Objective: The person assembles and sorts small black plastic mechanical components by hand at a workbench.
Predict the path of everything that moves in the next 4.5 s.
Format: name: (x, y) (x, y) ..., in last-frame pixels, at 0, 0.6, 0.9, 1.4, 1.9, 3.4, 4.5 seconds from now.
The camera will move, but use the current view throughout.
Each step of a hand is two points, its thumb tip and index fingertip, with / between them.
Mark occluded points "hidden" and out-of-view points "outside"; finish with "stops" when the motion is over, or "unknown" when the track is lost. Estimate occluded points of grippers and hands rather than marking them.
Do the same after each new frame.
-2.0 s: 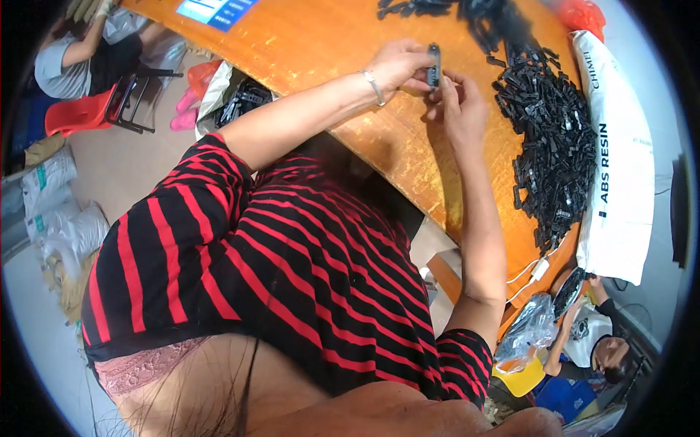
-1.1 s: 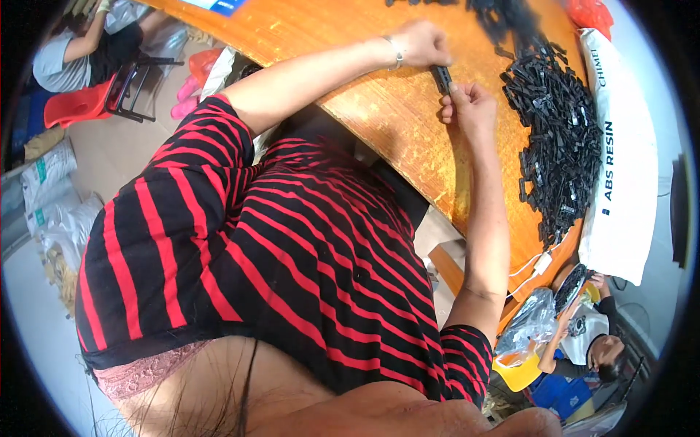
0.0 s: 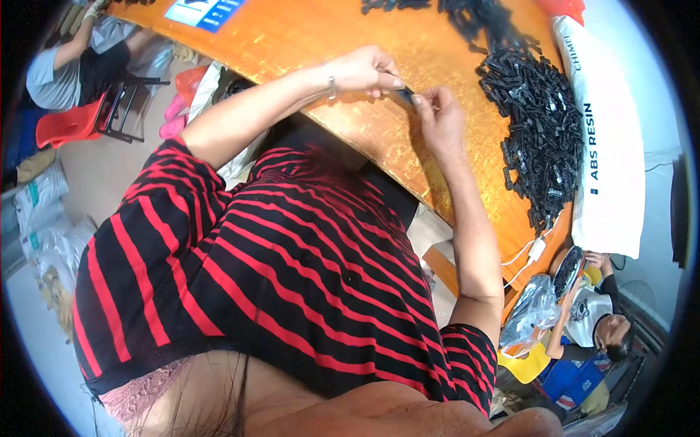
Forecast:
bunch of black plastic parts: (398, 4) (398, 4) (398, 4) outside (409, 40) (401, 33) (401, 33)
short black plastic clip: hidden hidden (482, 76) (466, 73) (421, 100) (403, 92) (402, 103)
left hand: (401, 88)/(396, 89) (245, 85)/(247, 76) (368, 9)/outside (426, 20)/outside (398, 54)/(414, 25) (405, 75)/(402, 74) (393, 86)/(387, 80)
right hand: (417, 97)/(423, 98) (452, 92)/(457, 87) (486, 88)/(493, 74) (474, 83)/(478, 73) (433, 93)/(436, 89) (425, 87)/(424, 91) (413, 99)/(418, 108)

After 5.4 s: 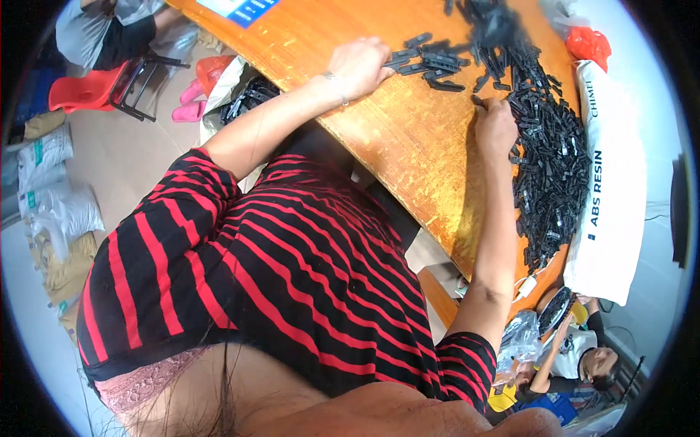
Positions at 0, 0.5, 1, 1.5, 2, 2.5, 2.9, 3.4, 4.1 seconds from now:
short black plastic clip: (480, 103) (413, 112) (413, 112) (413, 112) (416, 121) (416, 121) (417, 133) (370, 130) hidden
long black plastic part: (396, 63) (411, 88) (436, 92) (424, 103) (421, 113) (419, 115) (418, 121) (360, 118) hidden
left hand: (389, 73)/(383, 61) (401, 91)/(396, 78) (403, 106)/(403, 86) (412, 104)/(414, 89) (415, 104)/(407, 97) (412, 105)/(402, 99) (410, 107)/(404, 101) (348, 111)/(345, 109) (438, 90)/(436, 77)
right hand: (481, 107)/(487, 106) (427, 111)/(436, 112) (449, 97)/(447, 104) (438, 110)/(437, 117) (427, 115)/(430, 122) (425, 115)/(434, 123) (425, 122)/(431, 130) (417, 136)/(411, 141) (469, 132)/(483, 147)

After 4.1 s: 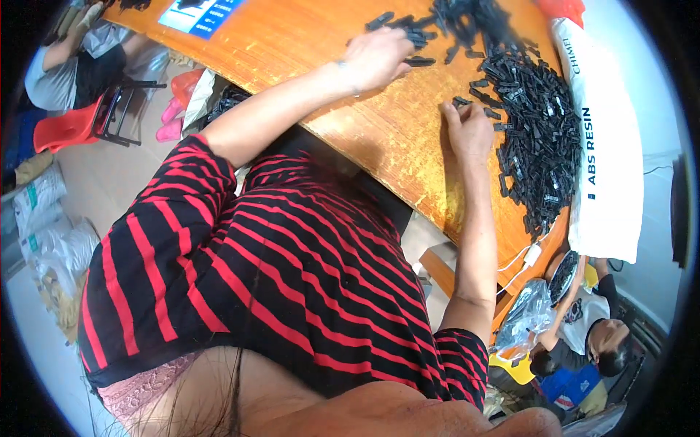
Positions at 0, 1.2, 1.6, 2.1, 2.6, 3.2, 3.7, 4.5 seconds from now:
short black plastic clip: (463, 103) (395, 107) (395, 109) (398, 110) (395, 119) hidden hidden hidden
long black plastic part: (418, 61) (405, 95) (401, 104) (402, 107) (399, 114) hidden hidden hidden
short black plastic clip: hidden (463, 102) (463, 102) (463, 102) (463, 102) (466, 96) (393, 91) (396, 91)
left hand: (408, 67)/(404, 54) (397, 87)/(391, 90) (396, 96)/(387, 90) (394, 93)/(383, 89) (393, 99)/(384, 90) (260, 76)/(257, 69) (387, 52)/(382, 43) (402, 71)/(401, 68)
right hand: (448, 106)/(464, 120) (418, 97)/(424, 94) (408, 104)/(412, 111) (403, 108)/(414, 119) (403, 114)/(414, 122) (468, 104)/(466, 95) (406, 98)/(413, 100) (418, 88)/(418, 95)

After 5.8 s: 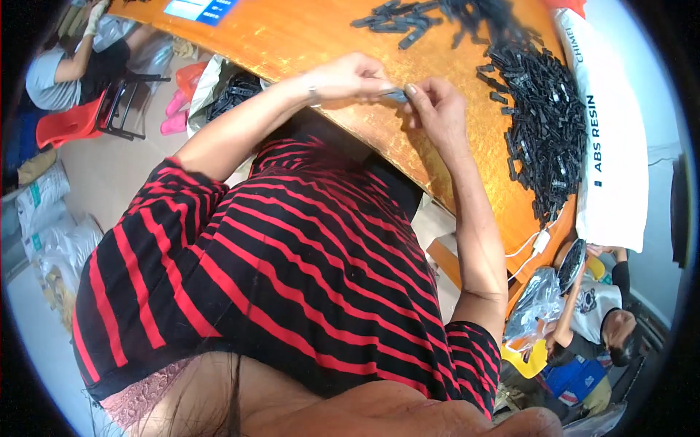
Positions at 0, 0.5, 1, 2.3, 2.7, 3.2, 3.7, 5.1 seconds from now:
short black plastic clip: hidden (496, 96) (409, 82) (414, 88) (416, 89) (419, 92) (417, 92) (398, 71)
long black plastic part: hidden hidden hidden (420, 85) (421, 86) (424, 89) (423, 90) (404, 79)
left hand: (391, 92)/(383, 96) (283, 50)/(283, 44) (421, 41)/(418, 32) (415, 69)/(406, 65) (416, 72)/(407, 67) (418, 72)/(410, 67) (417, 73)/(408, 67) (392, 83)/(401, 70)
right hand: (406, 88)/(412, 98) (500, 103)/(505, 100) (416, 82)/(421, 83) (429, 84)/(430, 92) (426, 87)/(431, 97) (425, 87)/(431, 96) (427, 89)/(431, 97) (415, 93)/(419, 79)

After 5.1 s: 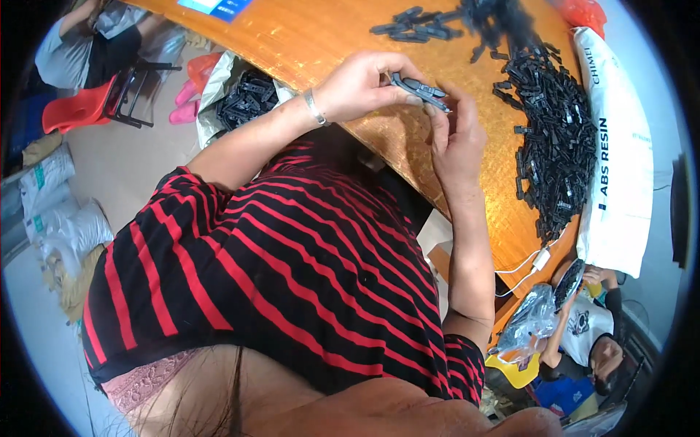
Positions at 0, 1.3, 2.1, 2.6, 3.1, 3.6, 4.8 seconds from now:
short black plastic clip: hidden (459, 83) (459, 67) stops
long black plastic part: hidden (413, 38) (415, 54) (424, 87) (424, 94) (422, 96) hidden
left hand: (410, 98)/(420, 85) (399, 39)/(398, 28) (407, 52)/(406, 40) (427, 68)/(420, 70) (421, 81)/(415, 76) (416, 83)/(408, 76) (276, 70)/(277, 59)
right hand: (432, 110)/(437, 96) (459, 92)/(476, 96) (423, 94)/(432, 91) (442, 94)/(441, 94) (431, 98)/(430, 105) (428, 99)/(437, 110) (465, 75)/(468, 67)

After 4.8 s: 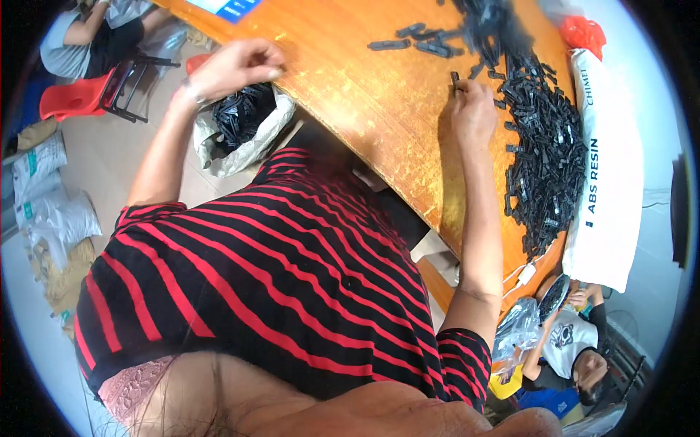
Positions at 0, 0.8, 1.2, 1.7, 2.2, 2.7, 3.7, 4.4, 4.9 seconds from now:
short black plastic clip: (455, 82) (433, 105) (408, 90) (407, 89) (407, 90) (409, 91) hidden hidden hidden
long black plastic part: (388, 45) (395, 59) (403, 64) (417, 81) (412, 85) (413, 86) hidden hidden hidden
short black plastic clip: hidden hidden hidden hidden hidden hidden (492, 153) (472, 149) (466, 148)
left hand: (275, 77)/(277, 66) (387, 57)/(386, 51) (396, 63)/(399, 59) (415, 65)/(414, 61) (407, 73)/(399, 67) (407, 76)/(397, 68) (280, 90)/(280, 83) (408, 45)/(407, 38) (411, 40)/(404, 32)
right hand: (461, 92)/(464, 84) (447, 107)/(446, 102) (425, 84)/(429, 80) (429, 87)/(427, 96) (420, 88)/(422, 96) (418, 89)/(425, 97) (498, 158)/(507, 159) (460, 142)/(477, 146) (466, 153)/(476, 149)

